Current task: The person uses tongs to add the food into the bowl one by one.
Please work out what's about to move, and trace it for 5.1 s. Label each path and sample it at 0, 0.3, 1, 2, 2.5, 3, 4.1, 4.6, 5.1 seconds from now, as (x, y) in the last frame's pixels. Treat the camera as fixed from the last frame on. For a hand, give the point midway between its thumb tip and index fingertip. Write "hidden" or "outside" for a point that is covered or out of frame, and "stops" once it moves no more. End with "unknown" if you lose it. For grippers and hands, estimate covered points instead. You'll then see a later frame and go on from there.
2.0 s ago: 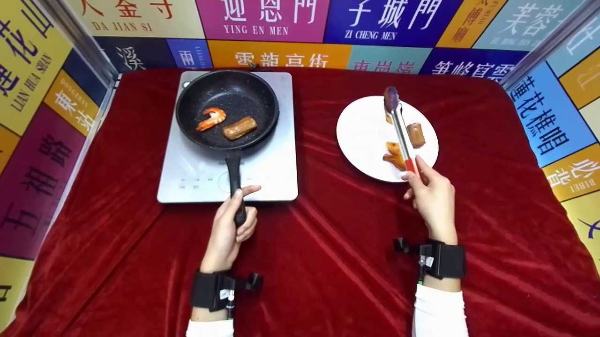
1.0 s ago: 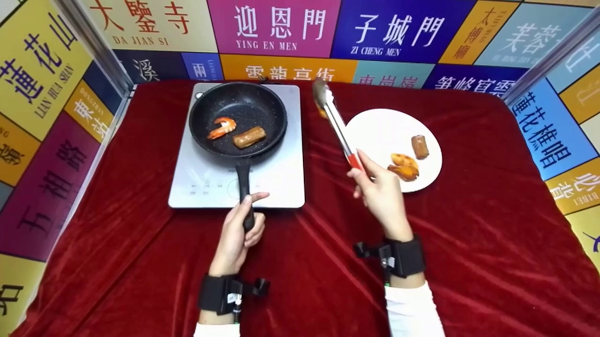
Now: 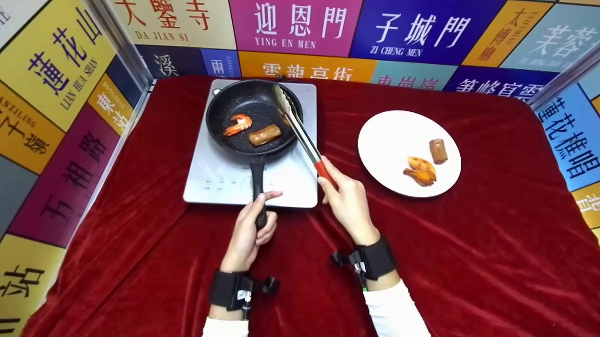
metal tongs with red handles: (305, 139) (305, 141) (300, 147) (302, 154) (313, 154) (329, 156) (432, 188) (461, 189) (474, 188)
golden chicken wing: (284, 114) (283, 116) (276, 127) stops
right hand: (327, 164) (327, 165) (325, 167) (330, 176) (341, 174) (357, 177) (453, 207) (483, 211) (498, 206)

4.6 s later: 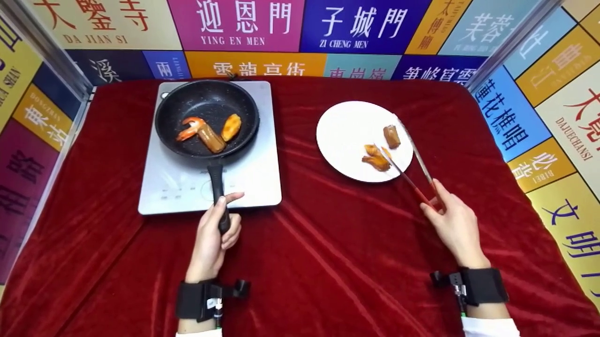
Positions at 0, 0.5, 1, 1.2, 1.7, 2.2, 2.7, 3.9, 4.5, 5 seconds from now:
metal tongs with red handles: (413, 169) (424, 167) (417, 168) (415, 168) (414, 168) (411, 166) (410, 166) (402, 162) (408, 164) (408, 169)
right hand: (433, 187) (445, 182) (443, 185) (442, 185) (439, 184) (432, 184) (430, 182) (417, 180) (421, 185) (424, 189)

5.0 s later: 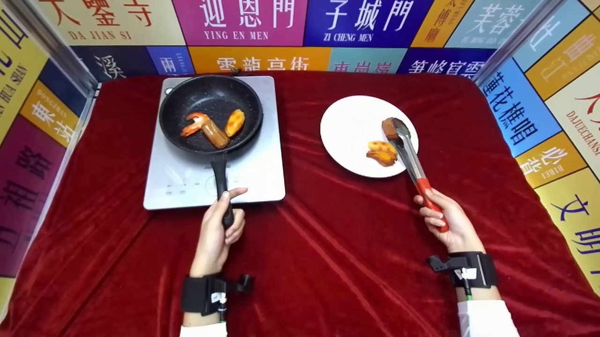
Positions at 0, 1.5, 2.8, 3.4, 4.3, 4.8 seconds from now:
metal tongs with red handles: (413, 164) (388, 146) (278, 131) (259, 130) (252, 135) (254, 136)
short brown sausage piece: (389, 128) (361, 104) (237, 89) (220, 93) (215, 114) (215, 114)
right hand: (430, 184) (408, 169) (299, 153) (279, 151) (273, 154) (276, 155)

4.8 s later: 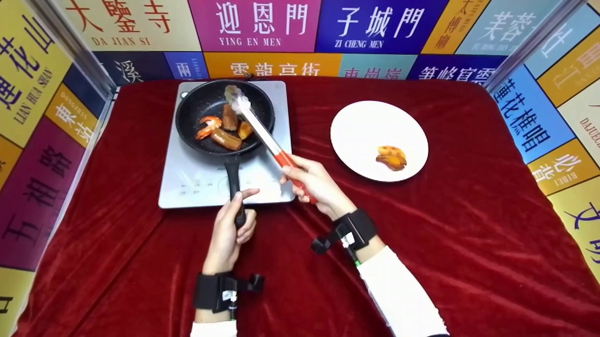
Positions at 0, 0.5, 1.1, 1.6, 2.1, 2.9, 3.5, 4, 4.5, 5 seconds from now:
metal tongs with red handles: (267, 139) (273, 138) (283, 149) (290, 155) (317, 159) (365, 178) (398, 190) (413, 198) (418, 202) (408, 200)
right hand: (288, 158) (296, 160) (307, 170) (313, 181) (337, 186) (382, 199) (414, 207) (433, 215) (440, 221) (430, 221)

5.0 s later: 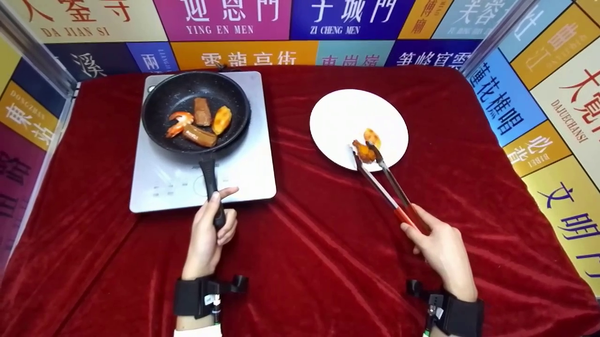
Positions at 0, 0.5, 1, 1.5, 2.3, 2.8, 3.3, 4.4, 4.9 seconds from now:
metal tongs with red handles: (389, 189) (381, 187) (380, 186) (376, 185) (377, 182) (380, 180) (381, 175) (345, 142) (320, 130)
orange-brown chicken drumstick: (364, 152) (358, 151) (357, 151) (354, 150) (346, 148) (352, 142) (355, 136) (312, 100) (283, 86)
right hand: (411, 209) (402, 206) (400, 204) (394, 203) (396, 206) (397, 206) (397, 202) (364, 174) (340, 161)

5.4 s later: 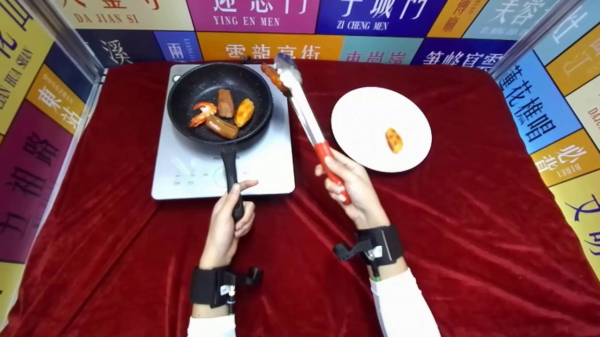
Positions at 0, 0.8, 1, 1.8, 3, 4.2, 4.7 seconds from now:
metal tongs with red handles: (310, 122) (291, 119) (290, 118) (281, 124) (304, 131) (352, 148) (377, 154)
orange-brown chicken drumstick: (275, 79) (255, 82) (253, 81) (254, 111) stops
right hand: (331, 150) (311, 143) (310, 143) (306, 145) (326, 154) (368, 171) (388, 175)

